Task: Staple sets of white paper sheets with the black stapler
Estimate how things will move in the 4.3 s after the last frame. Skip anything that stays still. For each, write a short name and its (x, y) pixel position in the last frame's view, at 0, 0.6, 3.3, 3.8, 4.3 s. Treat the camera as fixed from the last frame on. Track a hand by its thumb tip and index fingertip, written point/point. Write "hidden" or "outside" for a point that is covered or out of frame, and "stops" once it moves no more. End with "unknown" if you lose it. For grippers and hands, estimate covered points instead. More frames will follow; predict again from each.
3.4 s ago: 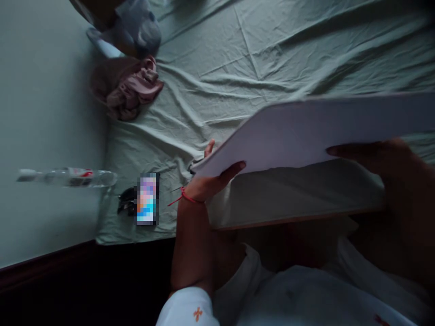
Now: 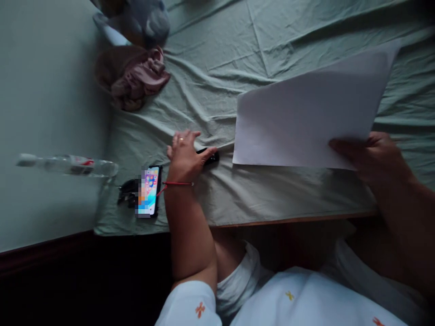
stack of white paper sheets: (309, 116) (300, 121) (304, 118) (299, 115) (292, 120)
left hand: (213, 149)/(204, 135) (239, 136)/(236, 139) (237, 145)/(230, 145) (219, 132)/(224, 133) (235, 142)/(224, 134)

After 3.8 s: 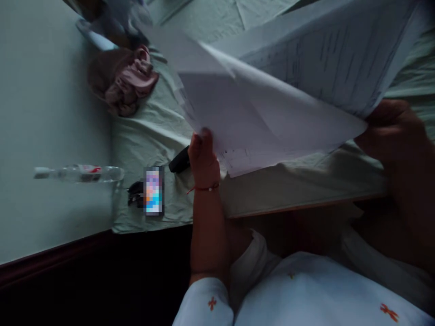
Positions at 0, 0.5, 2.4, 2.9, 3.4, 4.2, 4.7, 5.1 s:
stack of white paper sheets: (285, 100) (279, 106) (291, 113) (292, 105) (294, 106) (270, 117) (278, 121) (286, 116)
black stapler: (181, 160) (181, 160) (181, 160) (181, 160) (181, 160) (181, 160) (181, 160) (190, 153)
left hand: (207, 128)/(214, 128) (223, 136)/(213, 129) (226, 154)/(212, 147) unknown
right hand: (340, 130)/(345, 123) (353, 92)/(346, 112) (320, 132)/(331, 124) (315, 125)/(328, 112) (313, 133)/(325, 116) (320, 115)/(318, 121) (324, 111)/(325, 122) (320, 114)/(323, 124)

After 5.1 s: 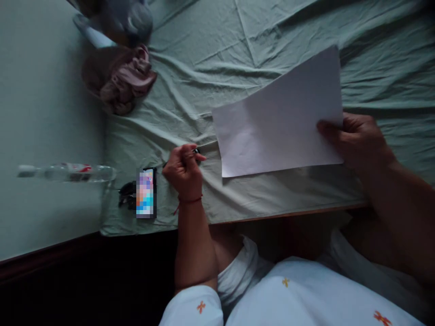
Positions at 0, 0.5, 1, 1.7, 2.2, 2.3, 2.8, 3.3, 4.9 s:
stack of white paper sheets: (282, 122) (284, 118) (282, 121) (284, 124) (283, 120) (284, 119) (286, 117) (286, 118) (300, 111)
black stapler: (184, 158) (189, 158) (203, 163) (205, 165) (209, 169) (209, 169) (212, 168) (214, 170) (191, 167)
left hand: (187, 144)/(196, 147) (183, 150)/(185, 153) (206, 158)/(203, 156) (209, 159)/(206, 158) (206, 158)/(213, 163) (208, 159)/(214, 165) (211, 153)/(215, 146) (216, 156)/(218, 144) (235, 150)/(230, 160)

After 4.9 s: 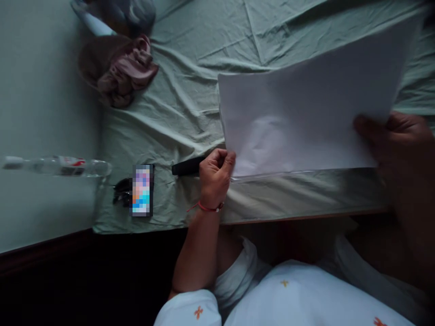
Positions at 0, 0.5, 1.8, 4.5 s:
stack of white paper sheets: (309, 113) (322, 109) (330, 102) (323, 98)
left hand: (240, 151)/(233, 160) (249, 149)/(241, 163) (248, 152)/(241, 152) (247, 166)/(241, 153)

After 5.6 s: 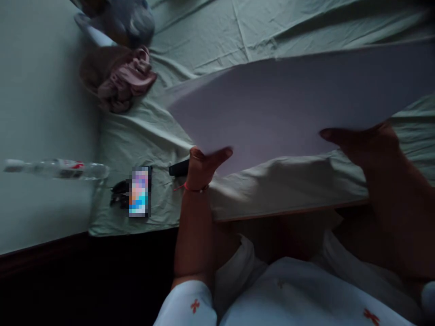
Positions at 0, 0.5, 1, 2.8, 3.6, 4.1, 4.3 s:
stack of white paper sheets: (289, 107) (291, 119) (293, 119) (287, 125) (272, 106) (278, 99) (278, 92)
left hand: (230, 151)/(222, 149) (232, 158)/(222, 150) (232, 162)/(224, 156) (229, 154)/(223, 152) (233, 149)/(230, 142) (223, 138)/(227, 136) (220, 140)/(220, 138)
right hand: (315, 136)/(333, 117) (312, 145)/(327, 128) (313, 141)/(326, 131) (312, 140)/(323, 127) (315, 130)/(322, 131) (314, 130)/(322, 128) (314, 134)/(325, 131)

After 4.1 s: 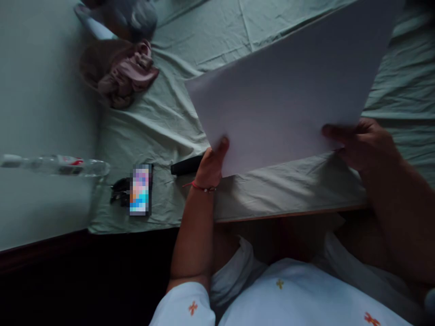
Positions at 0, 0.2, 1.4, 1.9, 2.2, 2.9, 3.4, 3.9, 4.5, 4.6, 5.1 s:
stack of white paper sheets: (285, 98) (285, 91) (280, 118) (283, 112) (277, 120) (279, 116) (279, 117) (280, 115) (282, 114) (282, 116) (292, 98)
black stapler: (188, 166) (188, 166) (188, 166) (194, 164) (202, 165) (208, 167) (211, 167) (214, 168) (208, 164) (202, 161) (188, 161)
left hand: (227, 137)/(231, 135) (224, 139)/(223, 137) (225, 140)/(226, 151) (182, 154)/(189, 154) (196, 154)/(201, 157) (206, 155)/(214, 162) (216, 151)/(221, 144) (222, 156)/(223, 145) (215, 151)/(212, 146) (206, 147)/(200, 143) (204, 141)/(209, 135)
right hand: (321, 130)/(329, 129) (321, 135)/(332, 132) (320, 128)/(318, 129) (321, 128)/(320, 128) (314, 132)/(313, 133) (312, 129)/(314, 134) (311, 130)/(315, 135) (310, 128)/(313, 134) (316, 130)/(316, 135) (318, 131)/(316, 133) (333, 123)/(338, 122)

